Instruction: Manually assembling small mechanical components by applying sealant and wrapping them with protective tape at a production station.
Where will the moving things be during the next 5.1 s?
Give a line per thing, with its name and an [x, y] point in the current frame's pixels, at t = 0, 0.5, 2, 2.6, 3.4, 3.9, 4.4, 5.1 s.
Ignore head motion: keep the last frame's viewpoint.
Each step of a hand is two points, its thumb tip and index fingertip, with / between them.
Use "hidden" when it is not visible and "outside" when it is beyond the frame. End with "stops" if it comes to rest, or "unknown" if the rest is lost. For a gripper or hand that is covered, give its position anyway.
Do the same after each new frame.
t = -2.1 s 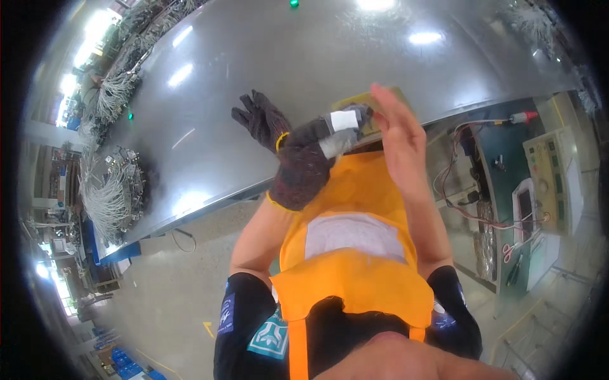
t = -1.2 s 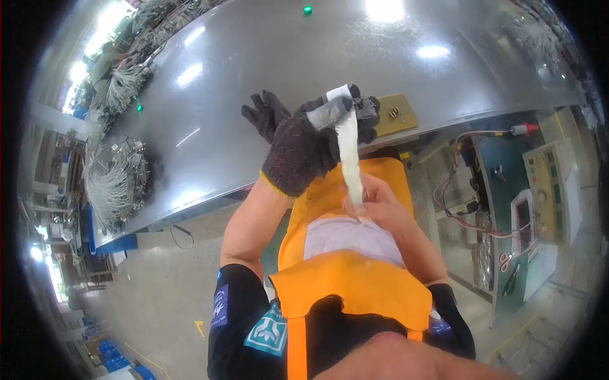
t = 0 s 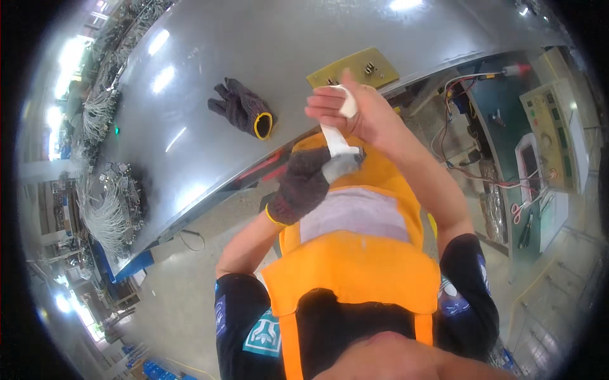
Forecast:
white tape strip: [336, 133] [326, 141] [330, 160] [376, 147] [355, 134] [352, 111] [365, 133] [396, 147]
left hand: [343, 164]/[350, 154] [273, 119]/[311, 124] [247, 102]/[284, 95] [308, 156]/[337, 156] [355, 157]/[362, 167] [339, 118]/[382, 139] [384, 169]/[391, 168] [405, 152]/[405, 157]
right hand: [345, 68]/[315, 89] [338, 163]/[320, 152] [359, 218]/[348, 215] [386, 167]/[364, 152] [394, 94]/[356, 118] [384, 141]/[382, 136] [375, 144]/[371, 140] [470, 202]/[468, 200]

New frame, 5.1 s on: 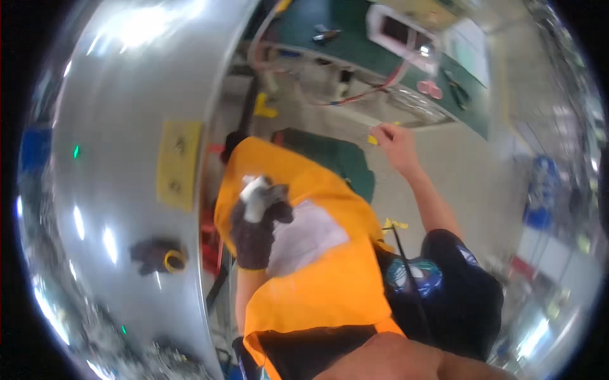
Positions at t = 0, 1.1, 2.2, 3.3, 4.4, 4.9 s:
white tape strip: [253, 188] [202, 211] [212, 258] [216, 253] [224, 249] [225, 248]
small pink-handled scissors: [429, 88] hidden [186, 239] [198, 252] [227, 255] [222, 257]
left hand: [261, 187]/[271, 181] [210, 217]/[218, 203] [227, 267]/[221, 256] [239, 265]/[237, 255] [242, 262]/[251, 251] [244, 262]/[252, 251]
right hand: [377, 132]/[376, 129] [451, 92]/[450, 88] [190, 226]/[194, 233] [214, 246]/[201, 243] [246, 240]/[251, 232] [242, 242]/[249, 237]

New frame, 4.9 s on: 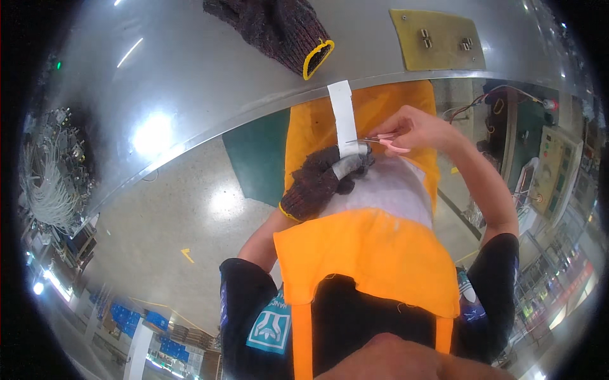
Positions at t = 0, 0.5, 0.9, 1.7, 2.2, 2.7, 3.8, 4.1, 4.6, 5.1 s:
white tape strip: [344, 120] [344, 119] [345, 120] [346, 121] [350, 152] [349, 159] [465, 181] [461, 195] [454, 195] [447, 201]
small pink-handled scissors: [381, 141] [380, 143] [381, 144] [372, 146] [372, 145] [447, 151] [504, 213] [510, 222] stops
left hand: [357, 160]/[366, 157] [357, 160]/[366, 156] [359, 162]/[366, 159] [360, 164]/[369, 161] [358, 164]/[368, 160] [363, 178]/[362, 168] [459, 195]/[472, 185] [436, 198]/[465, 193] [429, 203]/[457, 191] [427, 186]/[466, 152]
right hand: [385, 146]/[373, 143] [384, 150]/[373, 144] [383, 147]/[374, 144] [379, 150]/[361, 139] [373, 150]/[360, 145] [445, 160]/[425, 144] [519, 211]/[523, 203] [462, 220]/[482, 199] [451, 216]/[455, 228] [443, 209]/[452, 196]

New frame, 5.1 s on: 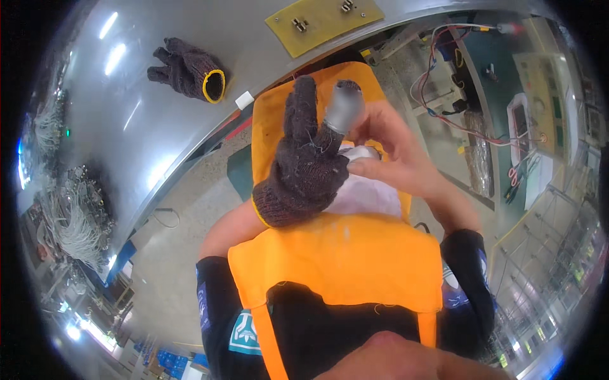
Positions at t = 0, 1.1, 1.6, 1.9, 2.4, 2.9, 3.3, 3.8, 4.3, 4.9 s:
white tape strip: [358, 155] hidden [241, 85] [194, 86] [139, 124] [184, 104] [216, 94] [215, 105] [195, 117] [239, 122]
left hand: [341, 150]/[348, 95] [347, 204]/[366, 179] [342, 134]/[346, 115] [271, 72]/[256, 58] [139, 148]/[155, 95] [177, 148]/[193, 152] [187, 135]/[225, 116] [186, 138]/[239, 93] [182, 167]/[267, 98] [316, 156]/[283, 109]
right hand: [354, 164]/[356, 146] [397, 52]/[372, 124] [334, 23]/[285, 43] [275, 181]/[270, 170] [267, 198]/[256, 198] [255, 166]/[241, 155] [245, 125]/[234, 109] [265, 92]/[253, 82] [285, 76]/[270, 69] [307, 85]/[295, 85]

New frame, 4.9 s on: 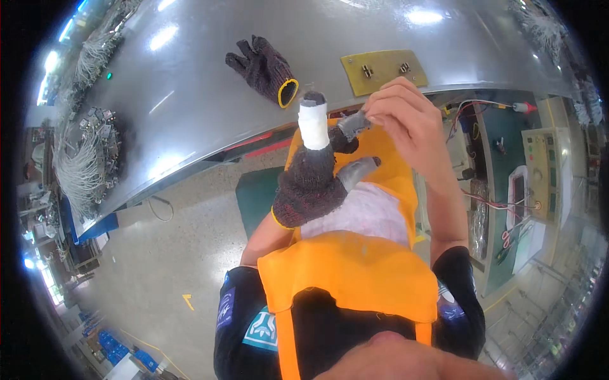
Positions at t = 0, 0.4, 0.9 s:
white tape strip: [313, 125] [205, 134] [247, 142]
left hand: [364, 172]/[352, 127] [227, 148]/[222, 129] [241, 153]/[275, 155]
right hand: [380, 114]/[375, 110] [326, 134]/[324, 121] [310, 124]/[308, 125]

